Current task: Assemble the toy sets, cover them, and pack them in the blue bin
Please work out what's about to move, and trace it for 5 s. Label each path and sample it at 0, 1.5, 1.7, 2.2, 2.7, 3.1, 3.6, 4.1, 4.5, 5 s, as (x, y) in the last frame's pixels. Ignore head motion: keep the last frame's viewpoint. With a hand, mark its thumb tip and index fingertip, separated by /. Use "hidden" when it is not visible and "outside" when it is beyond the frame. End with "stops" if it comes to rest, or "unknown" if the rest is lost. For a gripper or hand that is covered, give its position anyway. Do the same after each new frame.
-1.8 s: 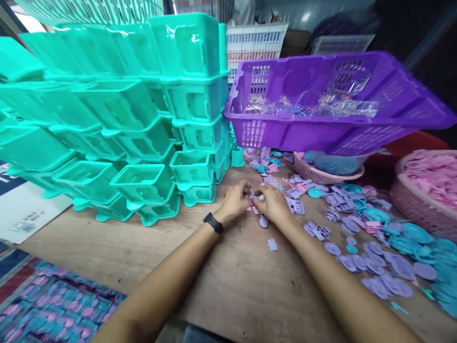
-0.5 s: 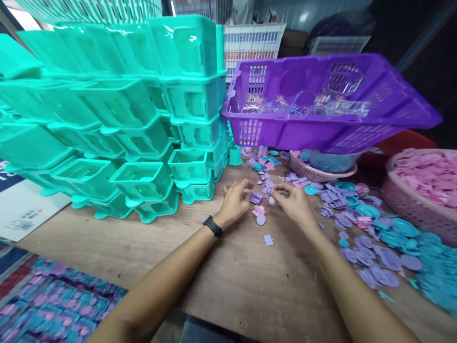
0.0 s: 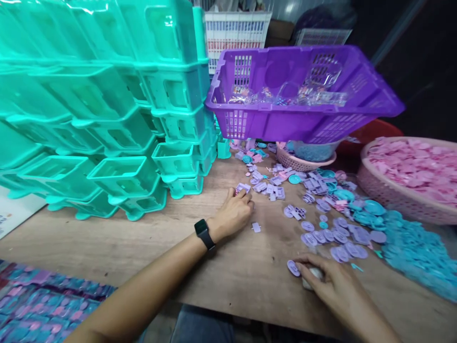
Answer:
small white glue bottle: (310, 277) (293, 250) (291, 246) hidden hidden hidden hidden hidden hidden hidden
purple oval toy base: (293, 268) (283, 240) (283, 239) (278, 239) (281, 243) (284, 247) (287, 252) stops
left hand: (249, 209)/(248, 212) (280, 245)/(274, 240) (280, 245)/(274, 240) (276, 243)/(272, 243) (275, 252)/(284, 256) (288, 252)/(293, 255) (255, 190)/(258, 187) (247, 182)/(250, 180) (257, 181)/(256, 180) (268, 226)/(272, 226)
right hand: (296, 263)/(289, 266) (285, 241)/(284, 238) (285, 241)/(284, 238) (283, 240)/(276, 240) (318, 216)/(312, 217) (318, 202)/(317, 204) (281, 230)/(278, 232) (302, 223)/(296, 219) (303, 221)/(301, 215) (297, 234)/(282, 225)

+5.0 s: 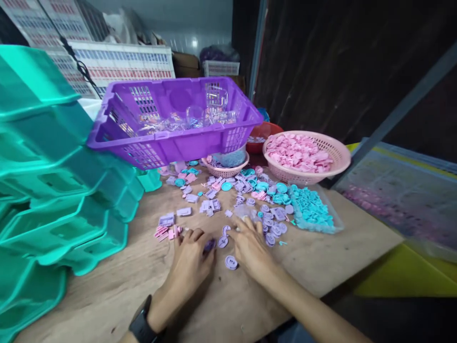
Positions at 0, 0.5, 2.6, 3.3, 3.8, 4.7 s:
small white glue bottle: hidden hidden (242, 154) (244, 168) hidden hidden
clear bowl of blue parts: (230, 158) (230, 158) (235, 154) (236, 151) stops
left hand: (209, 247)/(215, 244) (221, 234)/(230, 237) unknown
right hand: (236, 241)/(224, 237) (292, 219)/(280, 217) (240, 141)/(240, 146) (242, 155)/(240, 163) (227, 168)/(228, 169) (230, 164)/(228, 164)

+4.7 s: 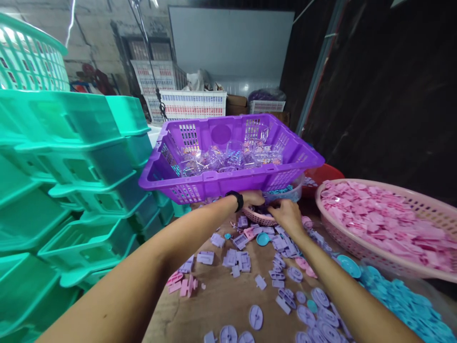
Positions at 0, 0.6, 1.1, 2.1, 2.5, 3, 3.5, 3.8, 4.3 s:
small white glue bottle: hidden (279, 212) hidden hidden hidden hidden (274, 251) (278, 264) (267, 267)
small round purple toy piece: hidden hidden hidden hidden hidden (275, 212) (280, 244) (285, 257) (274, 263)
left hand: (273, 204)/(268, 201) (271, 212)/(267, 211) (271, 214)/(266, 212) (268, 213)/(269, 214) (272, 212)/(267, 213) (272, 209)/(268, 214) (259, 204)/(260, 205) (237, 203)/(236, 206) (234, 184)/(234, 185)
right hand: (269, 207)/(267, 207) (272, 210)/(267, 208) (265, 212)/(262, 220) (269, 216)/(268, 218) (265, 211)/(265, 207) (276, 211)/(273, 208) (276, 243)/(275, 238) (283, 255)/(282, 248) (271, 259)/(273, 260)

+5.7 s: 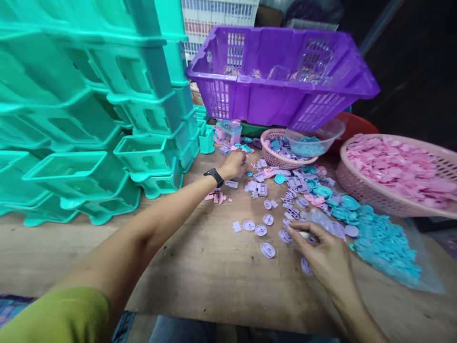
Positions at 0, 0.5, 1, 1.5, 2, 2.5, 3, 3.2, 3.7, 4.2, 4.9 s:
small white glue bottle: (303, 234) (290, 224) (288, 223) (288, 212) (282, 211) (282, 211) (282, 210) (282, 210) (303, 212) (258, 224) hidden
purple oval toy base: (268, 250) (268, 250) (268, 250) (268, 250) (268, 250) (268, 250) (268, 250) (268, 250) (268, 250) (249, 237) (259, 223)
small round purple toy piece: (288, 224) (277, 220) (277, 219) (271, 222) (269, 223) (270, 222) (269, 222) (268, 223) (278, 221) hidden hidden
left hand: (246, 165)/(245, 163) (260, 255)/(251, 239) (269, 228)/(266, 222) (270, 227)/(264, 224) (268, 228)/(265, 225) (269, 227)/(265, 227) (265, 227)/(264, 227) (265, 228)/(264, 228) (236, 212)/(242, 212) (233, 220)/(236, 215) (253, 228)/(249, 225)
right hand: (291, 228)/(290, 228) (274, 221)/(275, 217) (272, 222)/(275, 216) (266, 224)/(269, 218) (264, 225)/(269, 217) (265, 226)/(271, 219) (263, 224)/(271, 218) (261, 225)/(271, 221) (272, 224)/(281, 217) (243, 241)/(242, 240) (248, 224)/(254, 221)

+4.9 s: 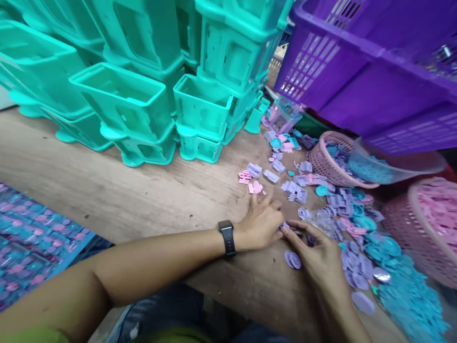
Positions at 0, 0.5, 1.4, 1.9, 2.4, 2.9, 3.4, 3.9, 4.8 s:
small white glue bottle: hidden hidden hidden hidden (298, 283) (287, 287) hidden hidden hidden
purple oval toy base: (284, 227) (284, 227) (263, 235) (289, 251) stops
round purple toy disc: hidden hidden (251, 191) (258, 228) (277, 261) (276, 270) hidden hidden hidden
left hand: (283, 231)/(276, 226) (278, 230)/(275, 225) (244, 196)/(249, 190) (255, 233)/(256, 229) (273, 278)/(277, 266) (276, 280)/(275, 266) (261, 240)/(269, 244) (271, 153)/(283, 156) (288, 229)/(294, 239)
right hand: (283, 227)/(285, 224) (280, 224)/(281, 226) (274, 244)/(260, 233) unknown

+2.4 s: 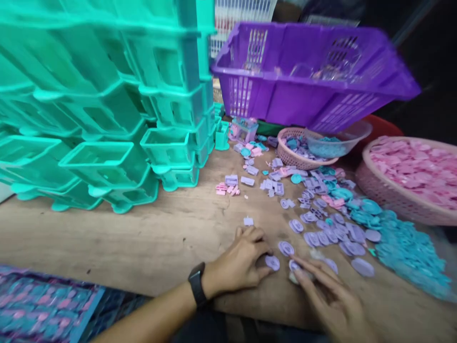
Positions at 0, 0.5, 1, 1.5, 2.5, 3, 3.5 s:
small white glue bottle: (293, 276) (284, 283) hidden hidden hidden hidden (398, 285)
purple oval toy base: hidden hidden hidden hidden (340, 276) (351, 272) (363, 268)
left hand: (274, 280)/(274, 267) (276, 281)/(274, 268) (253, 246)/(260, 248) (242, 167)/(253, 167) (275, 228)/(283, 235) (350, 272)/(367, 281) (359, 257)/(362, 266)
right hand: (298, 282)/(291, 268) (281, 271)/(271, 259) unknown

